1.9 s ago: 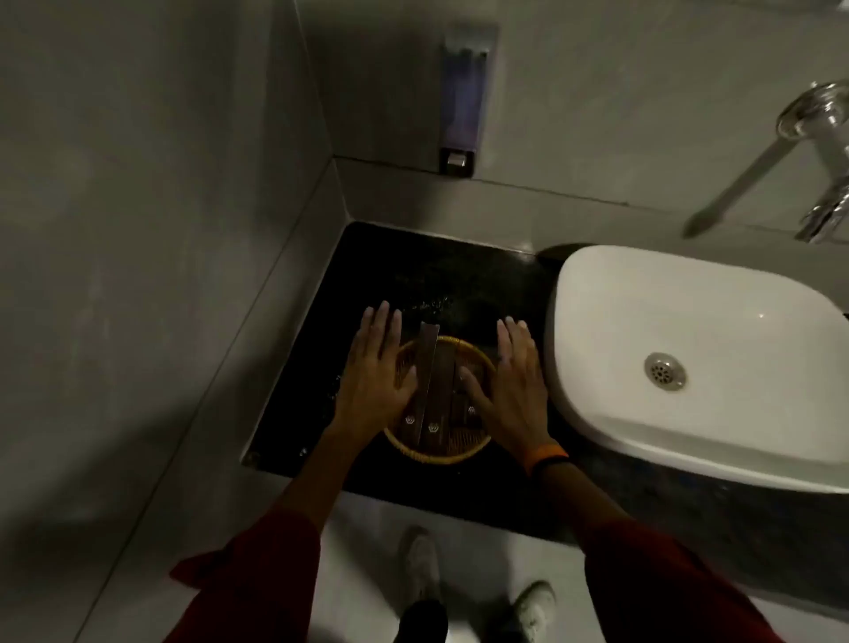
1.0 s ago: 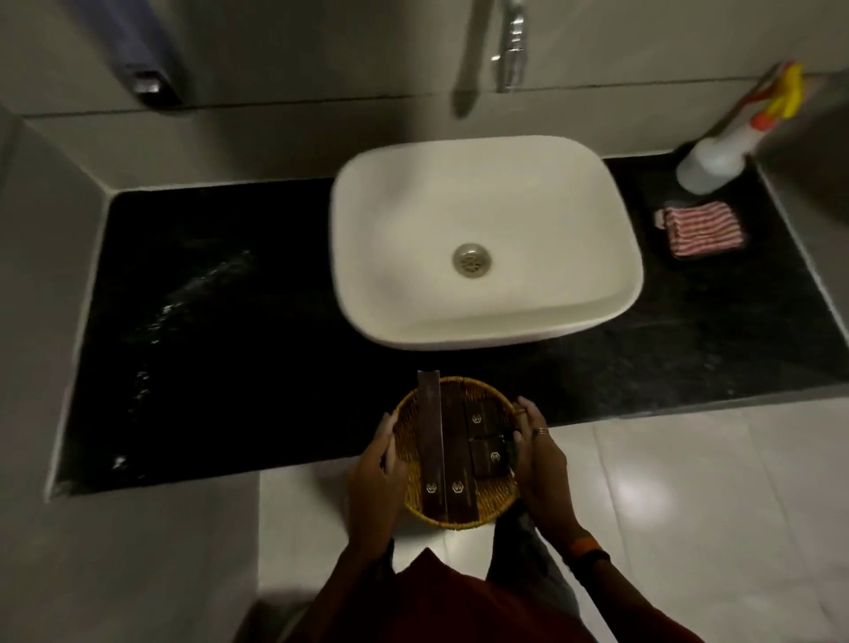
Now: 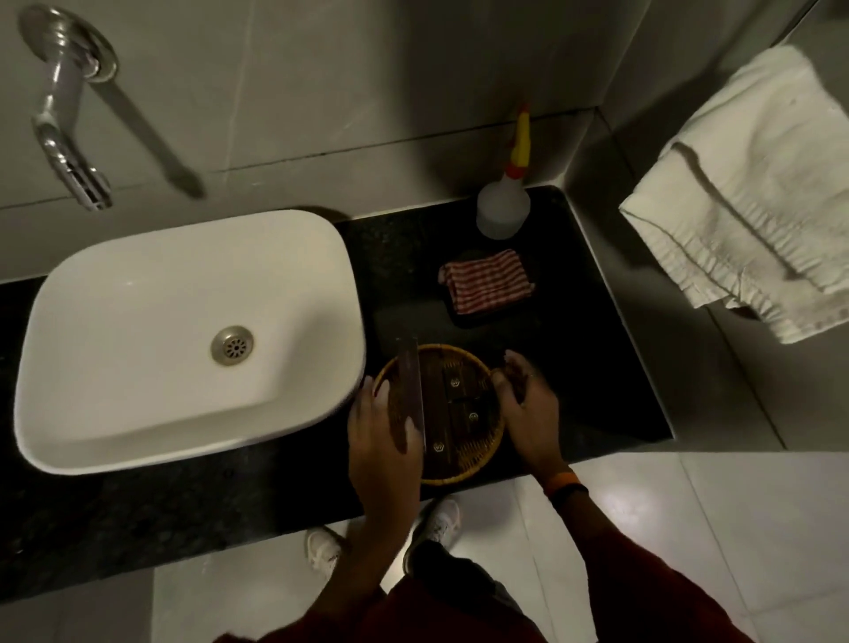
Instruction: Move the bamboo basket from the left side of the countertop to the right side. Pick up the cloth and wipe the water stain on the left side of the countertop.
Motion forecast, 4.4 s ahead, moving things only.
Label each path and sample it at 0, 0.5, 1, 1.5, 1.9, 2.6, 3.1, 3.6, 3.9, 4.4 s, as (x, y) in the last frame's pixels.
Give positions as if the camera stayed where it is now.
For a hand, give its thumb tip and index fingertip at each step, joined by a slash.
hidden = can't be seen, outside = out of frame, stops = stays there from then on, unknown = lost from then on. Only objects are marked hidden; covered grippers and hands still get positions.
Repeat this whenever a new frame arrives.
red and white striped cloth: (487, 282) (483, 280) (472, 266) (76, 393) outside (30, 503) outside outside outside outside
left hand: (409, 421)/(385, 382) (465, 289)/(445, 289) (432, 266)/(425, 261) (36, 438)/(14, 373) outside outside outside outside (2, 387)/(5, 345) outside
right hand: (498, 375)/(507, 352) (506, 277)/(521, 273) (505, 249)/(524, 232) (155, 389)/(99, 362) outside outside/(46, 454) outside outside/(11, 427) outside/(36, 446) outside/(33, 446)

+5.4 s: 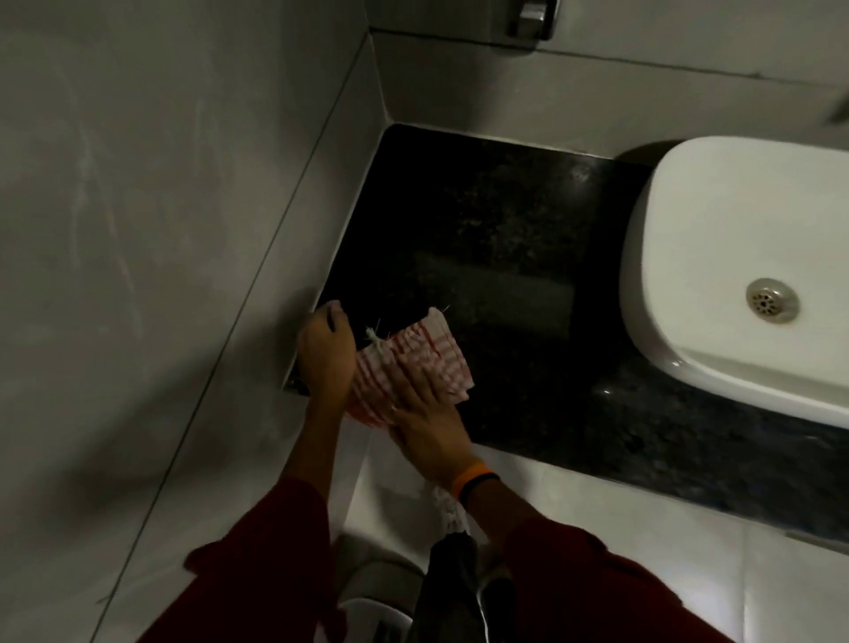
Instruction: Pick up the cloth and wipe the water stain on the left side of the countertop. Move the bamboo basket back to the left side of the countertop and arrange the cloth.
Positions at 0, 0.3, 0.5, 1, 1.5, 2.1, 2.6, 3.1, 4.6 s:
round bamboo basket with toiletry boxes: outside outside outside outside outside outside outside outside (496, 368)
red and white striped cloth: (409, 370) (464, 407) (499, 432) (513, 351) (477, 256) (485, 191) (655, 217) stops
left hand: (333, 306)/(333, 306) (373, 319)/(366, 310) (387, 328)/(375, 310) (415, 320)/(402, 291) (420, 325)/(402, 286) (420, 327)/(404, 288) (527, 364)/(512, 321) outside (446, 375)/(445, 356)
right hand: (388, 422)/(371, 383) (475, 449)/(439, 432) (521, 461)/(487, 447) (517, 372)/(505, 342) (461, 291)/(461, 256) (470, 216)/(473, 194) (603, 438)/(636, 396) outside (578, 372)/(585, 348)

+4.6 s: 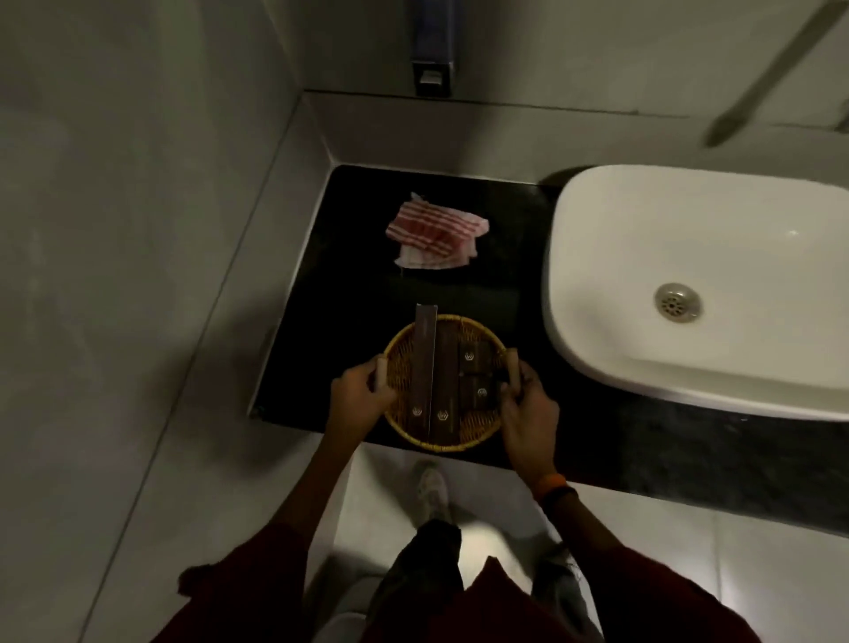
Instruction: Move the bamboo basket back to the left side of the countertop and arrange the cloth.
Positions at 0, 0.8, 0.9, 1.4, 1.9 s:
round bamboo basket with toiletry boxes: (446, 382) (434, 362) stops
red and white striped cloth: (436, 233) (432, 233) (431, 236) (621, 198) outside
left hand: (392, 394)/(392, 376) (418, 216)/(401, 217) (420, 223)/(413, 222) (582, 184)/(584, 168) outside
right hand: (507, 382)/(514, 359) (443, 230)/(468, 232) (449, 233)/(454, 241) (652, 210)/(650, 198) outside

